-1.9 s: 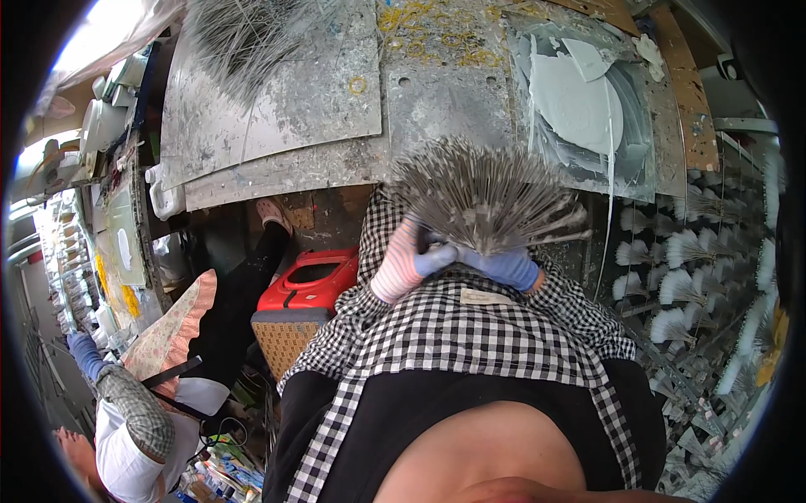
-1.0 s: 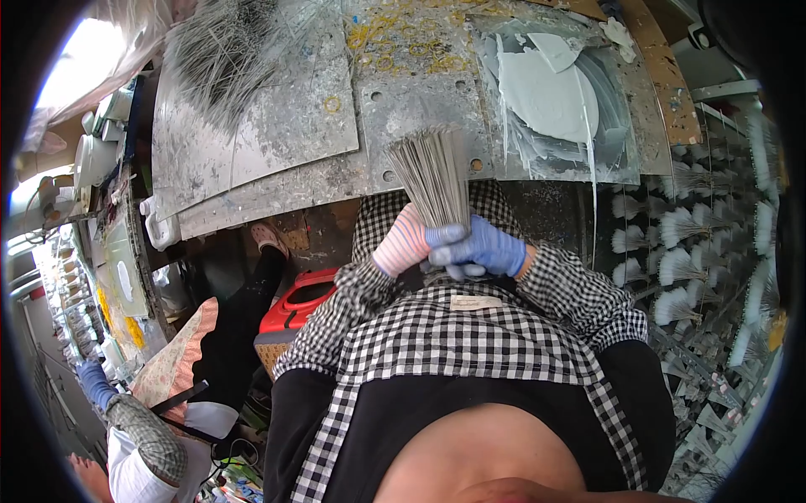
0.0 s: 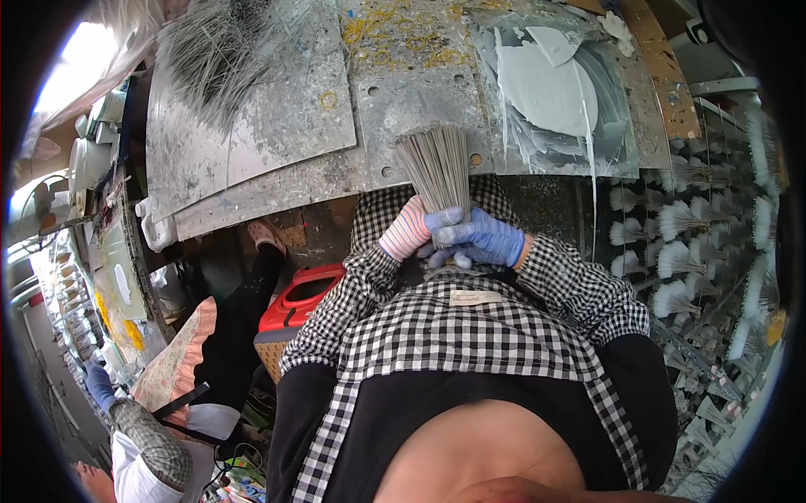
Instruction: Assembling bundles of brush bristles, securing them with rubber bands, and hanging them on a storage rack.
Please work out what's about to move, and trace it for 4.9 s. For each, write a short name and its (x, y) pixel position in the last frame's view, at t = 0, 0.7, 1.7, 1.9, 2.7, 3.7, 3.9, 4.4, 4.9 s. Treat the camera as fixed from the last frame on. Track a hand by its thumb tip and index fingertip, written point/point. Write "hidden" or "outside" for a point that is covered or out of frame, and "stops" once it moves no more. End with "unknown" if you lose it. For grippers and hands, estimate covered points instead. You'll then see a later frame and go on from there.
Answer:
gray bristle bundle: (441, 182) (450, 209) hidden hidden (399, 125) (440, 95) (435, 95) (453, 89) (466, 112)
left hand: (459, 213)/(463, 196) (472, 260)/(500, 171) (239, 298)/(226, 291) (236, 284)/(223, 275) (440, 133)/(430, 109) (481, 109)/(467, 82) (478, 98)/(458, 72) (485, 100)/(477, 64) (478, 121)/(483, 93)
right hand: (441, 237)/(428, 232) (413, 260)/(412, 197) (331, 205)/(279, 148) (343, 156)/(333, 100) (407, 174)/(428, 108) (409, 126)/(415, 91) (407, 128)/(411, 99) (415, 127)/(415, 97) (418, 135)/(418, 91)

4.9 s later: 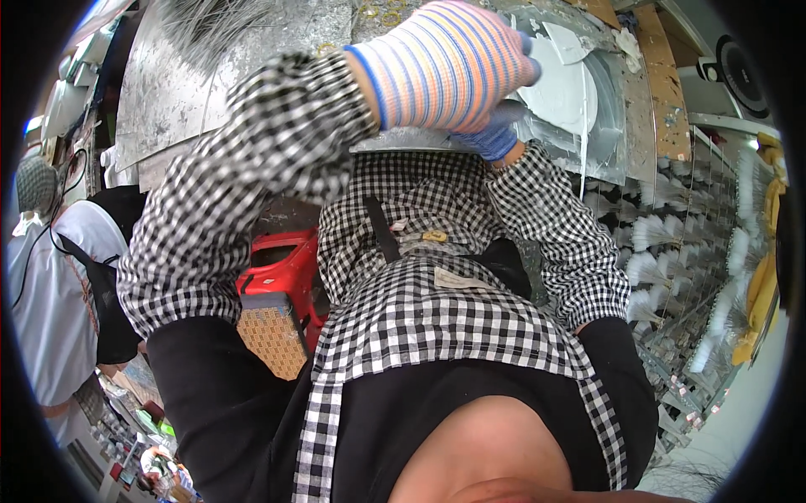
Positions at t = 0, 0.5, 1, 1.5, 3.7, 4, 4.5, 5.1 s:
gray bristle bundle: (475, 85) (489, 114) (505, 152) (408, 86) (412, 92) stops
long paint-coated metal rod: (584, 145) (584, 145) (584, 145) (574, 144) (533, 142) (516, 139) (539, 142) (574, 151)
left hand: (484, 97)/(494, 71) (486, 102)/(508, 86) (538, 173)/(583, 129) (421, 72)/(411, 56) (428, 82)/(422, 56) (427, 79)/(422, 56) (426, 78)/(422, 56) (426, 84)/(413, 60)
right hand: (412, 104)/(418, 60) (417, 106)/(420, 74) (466, 192)/(477, 109) (579, 217)/(588, 211) (534, 252)/(531, 241) (525, 243)/(520, 234) (538, 239)/(532, 230) (562, 240)/(555, 231)

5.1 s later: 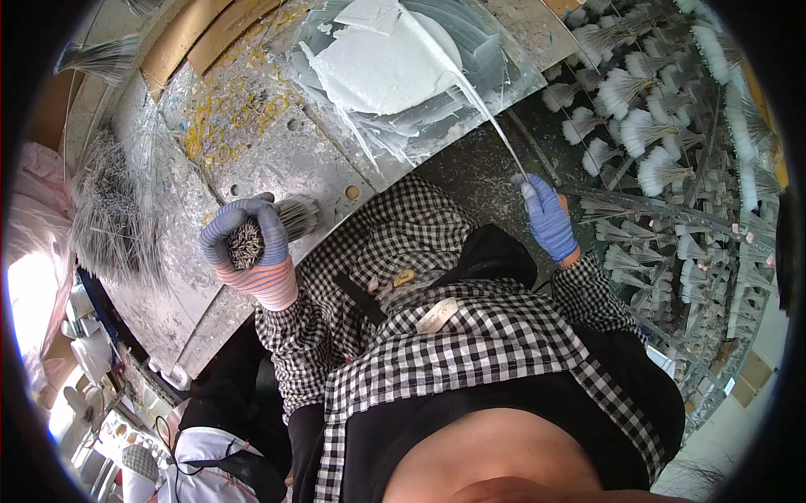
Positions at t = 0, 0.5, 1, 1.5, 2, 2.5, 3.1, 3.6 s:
long paint-coated metal rod: (472, 96) (454, 94) stops
left hand: (270, 208)/(238, 215) (274, 196)/(250, 204) (270, 186)/(241, 155) (292, 195)/(292, 176) (404, 59)/(407, 36) (420, 39)/(414, 26) (413, 47)/(416, 30) (421, 39)/(418, 28)
right hand: (527, 187)/(518, 180) (388, 208)/(371, 138) (283, 234)/(256, 193) (267, 216)/(250, 178) (369, 86)/(372, 58) (383, 78)/(361, 53) (375, 82)/(356, 46) (377, 80)/(358, 46)

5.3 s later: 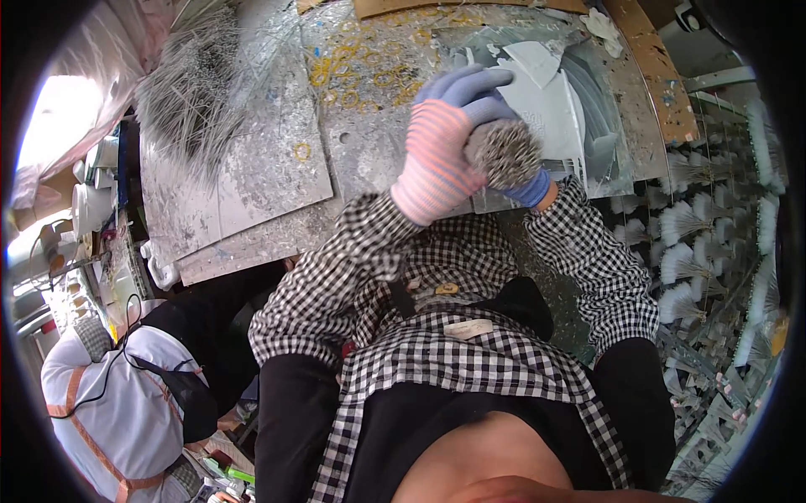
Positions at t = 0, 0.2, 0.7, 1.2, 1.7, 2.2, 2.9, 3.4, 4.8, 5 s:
gray bristle bundle: (502, 153) (439, 159) (389, 170) (299, 110) (308, 105) (397, 195) (381, 185) hidden (353, 276) (355, 278)
yellow rubber band: hidden hidden hidden hidden (387, 141) (399, 141) (412, 141) hidden hidden hidden
left hand: (519, 160)/(519, 112) (431, 158)/(424, 137) (382, 183)/(374, 153) (343, 122)/(334, 123) (358, 127)/(347, 124) (411, 191)/(397, 168) (429, 218)/(419, 191) (344, 251)/(354, 218) (325, 276)/(343, 261) (318, 280)/(341, 261)
right hand: (454, 151)/(454, 105) (429, 133)/(416, 99) (380, 44)/(385, 41) (363, 82)/(363, 67) (440, 141)/(410, 147) (364, 164)/(370, 68) (400, 116)/(379, 122) (292, 313)/(253, 266) (384, 213)/(389, 202) (384, 212)/(386, 200)

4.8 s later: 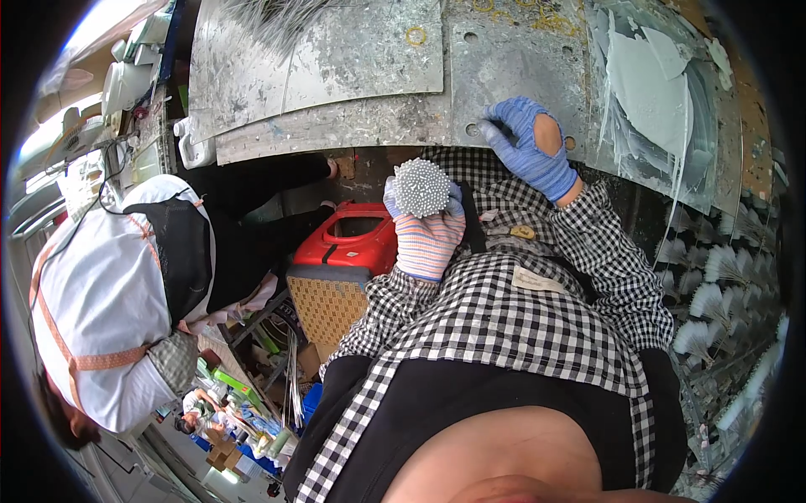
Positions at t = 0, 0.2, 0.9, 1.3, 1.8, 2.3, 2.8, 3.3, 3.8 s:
gray bristle bundle: (422, 189) (426, 192) (441, 151) (591, 79) outside outside (460, 86) (357, 188) (370, 190)
left hand: (389, 181)/(416, 168) (381, 182)/(415, 168) (460, 146)/(448, 97) (607, 56)/(619, 35) outside outside (438, 21)/outside (345, 192)/(354, 165) (340, 199)/(350, 173)
right hand: (485, 128)/(491, 119) (485, 127)/(490, 116) (508, 99)/(501, 41) (575, 12)/outside unknown

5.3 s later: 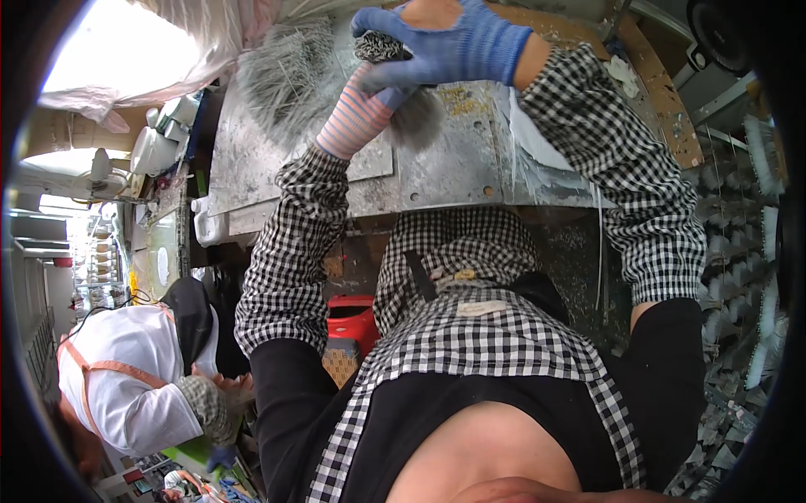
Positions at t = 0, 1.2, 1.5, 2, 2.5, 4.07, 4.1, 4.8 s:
gray bristle bundle: (401, 91) (297, 60) (270, 48) (281, 15) outside outside outside outside
yellow rubber band: hidden (286, 52) (262, 43) hidden hidden hidden hidden hidden
thin metal pick: hidden hidden (318, 11) (290, 6) hidden hidden hidden hidden
left hand: (410, 90)/(412, 72) (306, 67)/(293, 52) (280, 39)/(271, 32) (290, 9)/(278, 4) outside outside outside outside
right hand: (375, 71)/(379, 29) (323, 3)/outside (335, 2)/outside outside outside outside outside outside

